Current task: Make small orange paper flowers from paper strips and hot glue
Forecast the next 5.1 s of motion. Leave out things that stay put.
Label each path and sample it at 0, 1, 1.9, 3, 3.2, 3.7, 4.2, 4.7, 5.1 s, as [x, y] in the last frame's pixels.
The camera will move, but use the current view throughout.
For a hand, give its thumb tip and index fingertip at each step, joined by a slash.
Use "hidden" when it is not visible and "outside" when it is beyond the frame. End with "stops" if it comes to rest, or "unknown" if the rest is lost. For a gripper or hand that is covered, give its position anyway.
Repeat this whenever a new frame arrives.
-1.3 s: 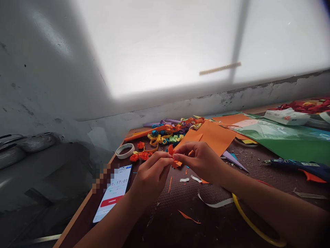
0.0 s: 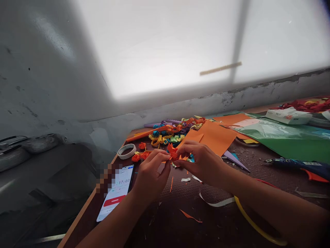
left hand: [168, 160]/[172, 162] [173, 165]/[178, 167] [174, 165]/[176, 168] [172, 162]/[171, 164] [172, 162]/[172, 165] [172, 163]/[174, 167] [168, 162]/[167, 166] [170, 166]/[172, 166] [168, 165]/[172, 166]
right hand: [175, 163]/[176, 161] [175, 156]/[177, 163] [176, 154]/[177, 161] [175, 161]/[178, 158] [176, 162]/[179, 157] [177, 160]/[180, 162] [180, 165]/[179, 162] [180, 164]/[179, 165] [180, 155]/[176, 149]

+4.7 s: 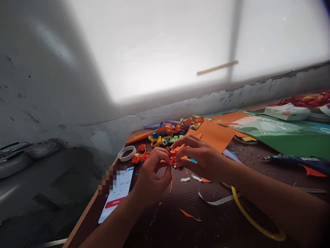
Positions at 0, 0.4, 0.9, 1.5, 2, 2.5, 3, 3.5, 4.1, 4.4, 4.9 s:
small orange paper flower: [173, 158] [173, 156] [175, 162] [175, 162] [172, 169] [172, 167] [173, 168] [172, 167] [177, 163] [176, 164] [175, 158]
left hand: [168, 167]/[170, 167] [167, 165]/[170, 166] [172, 160]/[171, 156] [164, 153]/[168, 155] [173, 157]/[171, 163] [169, 156]/[169, 161] [172, 158]/[170, 161] [169, 159]/[169, 164] [170, 165]/[172, 166] [170, 161]/[165, 153] [168, 162]/[171, 163]
right hand: [178, 164]/[178, 165] [178, 155]/[174, 149] [175, 159]/[172, 156] [178, 158]/[173, 161] [175, 167]/[172, 167] [179, 167]/[173, 169] [178, 169]/[175, 171] [182, 171]/[178, 176] [181, 161]/[176, 162] [181, 162]/[176, 163] [182, 159]/[176, 160]

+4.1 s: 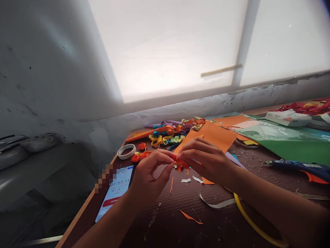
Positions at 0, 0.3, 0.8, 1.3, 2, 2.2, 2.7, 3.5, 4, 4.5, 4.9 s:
small orange paper flower: [180, 163] [179, 164] [178, 157] [168, 147] [175, 164] [174, 164] [171, 162] stops
left hand: [172, 164]/[174, 165] [173, 161]/[168, 152] [170, 162]/[173, 163] [165, 159]/[166, 159] [175, 164]/[175, 149] [178, 165]/[176, 155] [177, 167]/[177, 160] [178, 167]/[177, 160] [178, 167]/[177, 159] [178, 167]/[177, 159] [177, 164]/[173, 158]
right hand: [184, 161]/[180, 162] [184, 162]/[179, 163] [185, 159]/[180, 160] [178, 163]/[174, 154] [185, 160]/[178, 164] [182, 161]/[176, 163] [179, 166]/[180, 163] [180, 166]/[181, 163] [180, 167]/[181, 164] [181, 164]/[184, 164] [181, 164]/[184, 165]

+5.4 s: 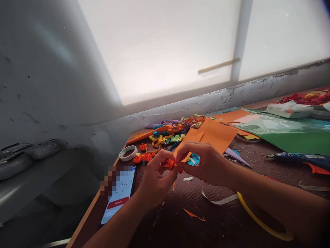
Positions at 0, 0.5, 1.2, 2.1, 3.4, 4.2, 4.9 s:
small orange paper flower: [172, 165] [173, 165] [172, 161] [171, 160] [169, 161] [170, 158] [167, 154]
left hand: [180, 165]/[177, 164] [185, 165]/[177, 164] [183, 164]/[179, 157] [180, 163]/[177, 156] [175, 161]/[175, 156] [183, 159]/[177, 151] [173, 156]/[170, 148]
right hand: [180, 165]/[180, 162] [179, 165]/[179, 163] [179, 162]/[178, 164] [178, 161]/[178, 160] [177, 158]/[172, 158] [177, 161]/[175, 164] [175, 159]/[169, 152]

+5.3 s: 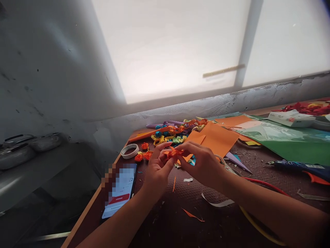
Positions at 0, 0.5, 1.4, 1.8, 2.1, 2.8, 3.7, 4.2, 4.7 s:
left hand: [178, 156]/[173, 145] [179, 156]/[179, 153] [179, 160]/[172, 151] [179, 163]/[171, 156] [178, 164]/[172, 156] [176, 164]/[176, 155] [173, 159]/[175, 160] [172, 158]/[174, 163] [172, 158]/[175, 163]
right hand: [179, 157]/[174, 153] [184, 153]/[178, 150] [181, 156]/[177, 146] [179, 160]/[173, 147] [180, 161]/[174, 151] [181, 158]/[178, 158] [180, 158]/[176, 162] [176, 156]/[175, 157] [177, 157]/[177, 162]

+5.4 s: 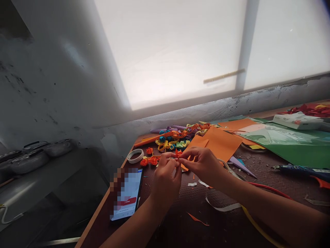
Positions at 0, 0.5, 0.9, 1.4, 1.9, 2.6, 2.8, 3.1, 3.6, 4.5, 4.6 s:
small orange paper flower: [178, 155] [179, 156] [181, 156] [179, 154] [179, 159] [180, 156] [180, 158] [180, 161] [181, 161] [179, 156] [179, 157]
left hand: [179, 163]/[181, 168] [179, 163]/[180, 169] [178, 161]/[178, 167] [177, 161]/[172, 150] [182, 164]/[179, 158] [180, 162]/[175, 156] [180, 164]/[173, 153] [179, 165]/[175, 159] [169, 156]/[173, 156] [178, 164]/[180, 163] [178, 163]/[180, 164]
right hand: [180, 160]/[179, 161] [181, 157]/[179, 160] [183, 153]/[183, 151] [184, 158]/[183, 158] [183, 164]/[182, 164] [184, 162]/[181, 151] [185, 163]/[179, 154] [184, 165]/[177, 157] [186, 164]/[178, 158] [180, 157]/[181, 159] [180, 159]/[180, 159]

